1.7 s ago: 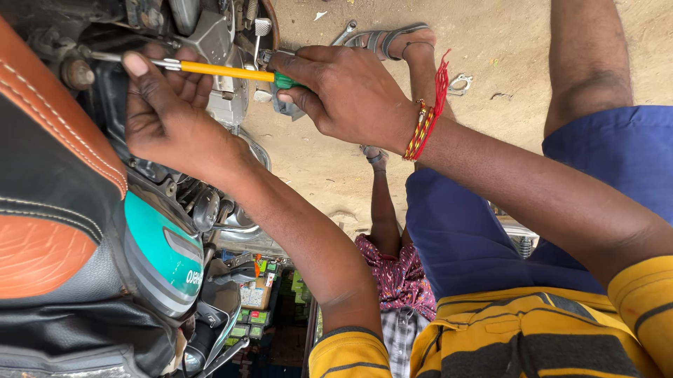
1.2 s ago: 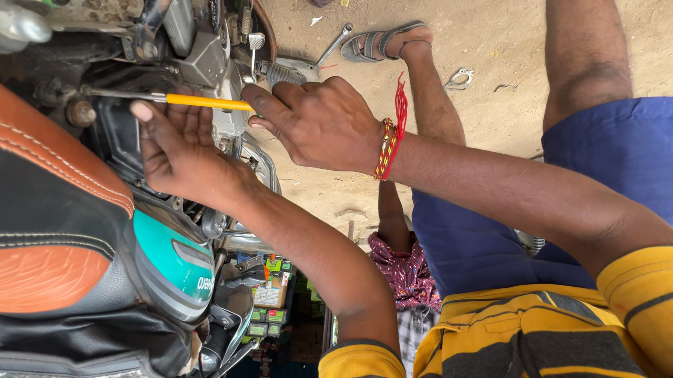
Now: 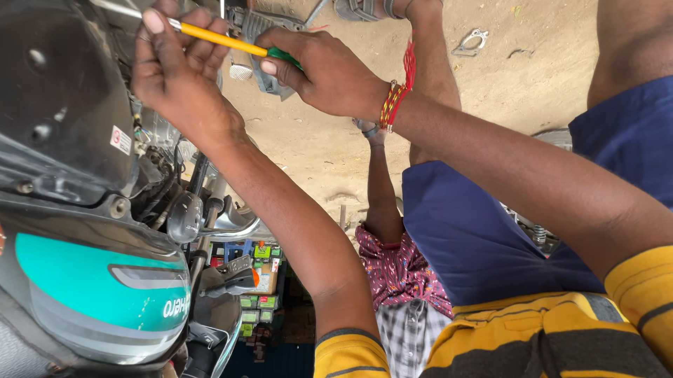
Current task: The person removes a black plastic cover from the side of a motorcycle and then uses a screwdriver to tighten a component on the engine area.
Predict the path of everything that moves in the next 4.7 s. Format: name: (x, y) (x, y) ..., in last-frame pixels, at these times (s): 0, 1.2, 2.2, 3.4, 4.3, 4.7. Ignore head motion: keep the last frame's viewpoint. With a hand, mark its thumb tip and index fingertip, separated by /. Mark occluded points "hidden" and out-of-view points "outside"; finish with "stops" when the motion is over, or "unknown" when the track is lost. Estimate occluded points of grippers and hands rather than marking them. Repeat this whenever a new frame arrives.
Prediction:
yellow screwdriver with green handle: (210, 37) (208, 46) (194, 41) (176, 44) (181, 24) (181, 51)
left hand: (150, 18)/(176, 8) (140, 34)/(163, 29) (165, 30)/(178, 24) (139, 25)/(165, 35) (137, 35)/(148, 30) (151, 34)/(169, 33)
right hand: (266, 67)/(261, 47) (280, 80)/(278, 36) (256, 75)/(274, 69) (248, 70)/(267, 46) (245, 45)/(265, 54) (243, 79)/(256, 52)

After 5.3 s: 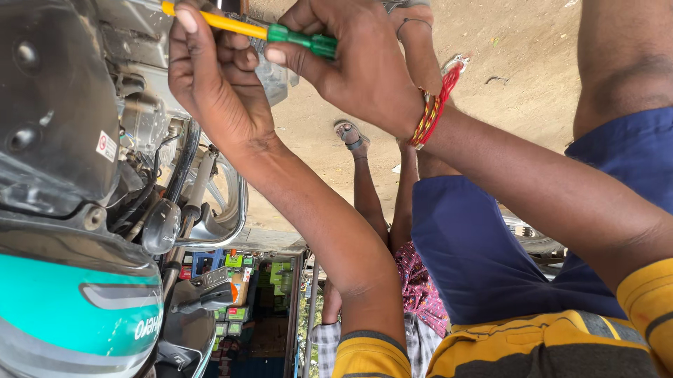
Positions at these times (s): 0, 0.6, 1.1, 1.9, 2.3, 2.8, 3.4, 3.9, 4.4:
yellow screwdriver with green handle: (208, 19) (214, 21) (210, 26) (205, 30) (210, 32) (208, 41) (222, 34) (249, 20) (257, 27)
left hand: (186, 21)/(199, 9) (190, 14)/(200, 15) outside (164, 32)/(175, 7) (166, 25)/(180, 2) (151, 26)/(175, 3) (156, 22)/(188, 8) outside (211, 13)/outside
right hand: (269, 47)/(287, 43) (280, 7)/(289, 44) (276, 44)/(280, 61) (271, 47)/(280, 45) (273, 41)/(273, 53) (274, 43)/(302, 77) (273, 68)/(313, 70) (308, 55)/(302, 19) (308, 31)/(302, 65)

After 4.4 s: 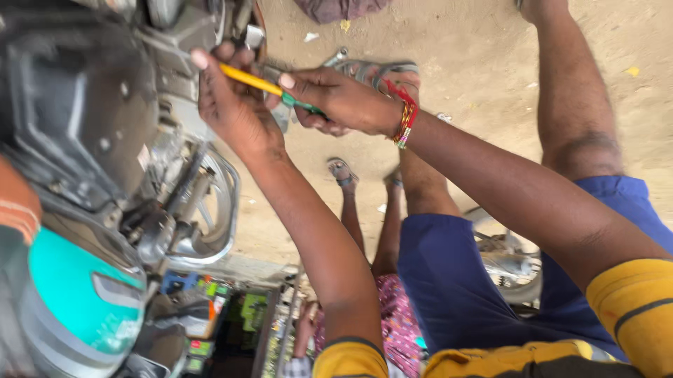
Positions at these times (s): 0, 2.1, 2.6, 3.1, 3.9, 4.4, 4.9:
yellow screwdriver with green handle: (240, 76) (319, 55) (314, 56) (266, 62) (270, 80) (256, 89) (222, 73)
left hand: (199, 62)/(228, 49) (253, 308)/(251, 294) (251, 299)/(248, 282) (250, 293)/(248, 277) (249, 294)/(247, 278) (251, 294)/(250, 279) (271, 147)/(274, 128)

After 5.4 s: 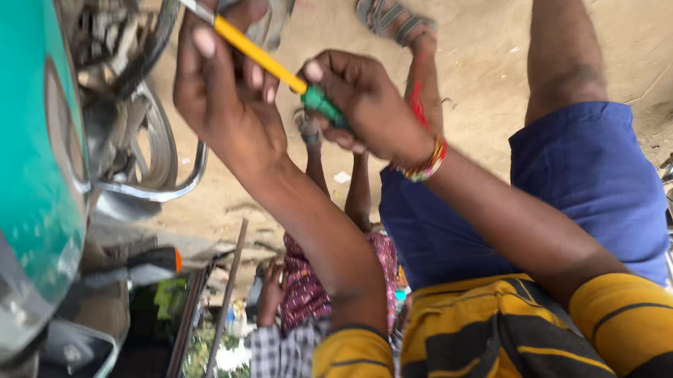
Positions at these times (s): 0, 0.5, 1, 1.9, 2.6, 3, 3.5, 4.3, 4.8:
yellow screwdriver with green handle: (247, 46) (283, 60) (292, 51) (281, 29) (266, 35) (268, 38) (265, 38) (258, 47) (253, 44)
left hand: (215, 48)/(237, 29) (268, 54)/(262, 38) (272, 36)/(273, 12) (260, 35)/outside (236, 0)/(238, 19) (230, 15)/(238, 16) (236, 20)/outside (187, 27)/(221, 7) (199, 30)/outside
right hand: (328, 80)/(317, 93) (342, 85)/(327, 116) (360, 87)/(339, 118) (336, 59)/(338, 77) (331, 61)/(340, 59) (333, 57)/(327, 66) (327, 50)/(317, 65) (318, 88)/(323, 71) (323, 78)/(316, 65)

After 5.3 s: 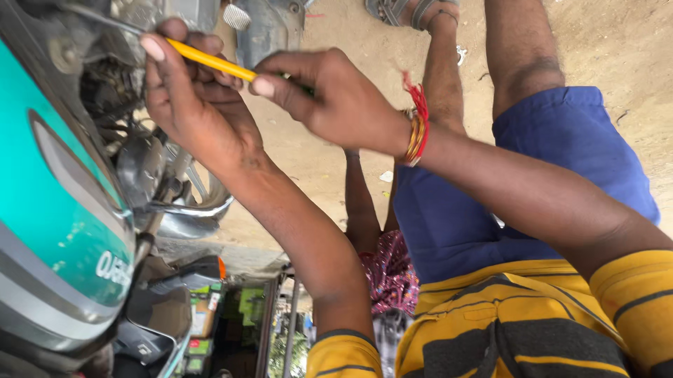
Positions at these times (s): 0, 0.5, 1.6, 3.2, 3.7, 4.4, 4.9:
yellow screwdriver with green handle: (202, 58) (215, 76) (197, 84) (189, 126) (226, 172) (75, 163) outside
left hand: (148, 49)/(188, 33) (154, 63)/(184, 53) (224, 106)/(258, 58) (173, 123)/(187, 102) (209, 152)/(231, 152) (146, 201)/(119, 199) (86, 208)/(67, 204)
right hand: (267, 93)/(264, 80) (272, 100)/(314, 87) (277, 110)/(256, 82) unknown

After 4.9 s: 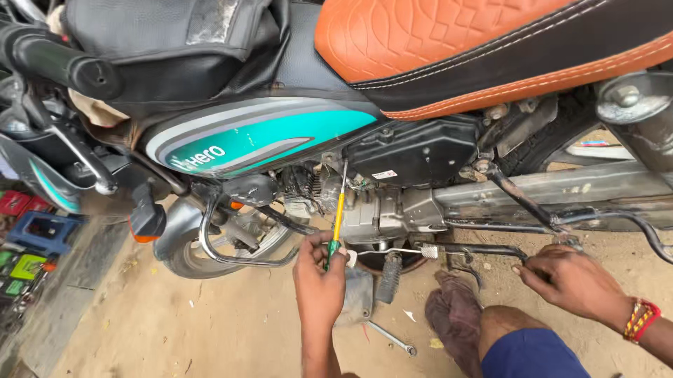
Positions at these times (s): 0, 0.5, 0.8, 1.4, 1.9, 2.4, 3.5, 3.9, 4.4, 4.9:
yellow screwdriver with green handle: (340, 213) (320, 219) (318, 221) (381, 230) (389, 220) (386, 218) (385, 220) (378, 216) (386, 226) (378, 224)
left hand: (343, 259)/(333, 246) (323, 250)/(316, 232) (323, 249)/(310, 230) (389, 265)/(369, 246) (400, 250)/(383, 235) (396, 254)/(383, 234) (393, 254)/(377, 240) (390, 248)/(372, 226) (391, 261)/(373, 237) (397, 253)/(379, 243)
right hand: (528, 277)/(536, 271) (514, 266)/(527, 265) (513, 266)/(522, 261) (505, 244)/(517, 242) (507, 242)/(523, 244) (505, 243)/(522, 245) (503, 244)/(520, 246) (502, 244)/(516, 246) (502, 247)/(515, 247) (368, 205)/(373, 225)

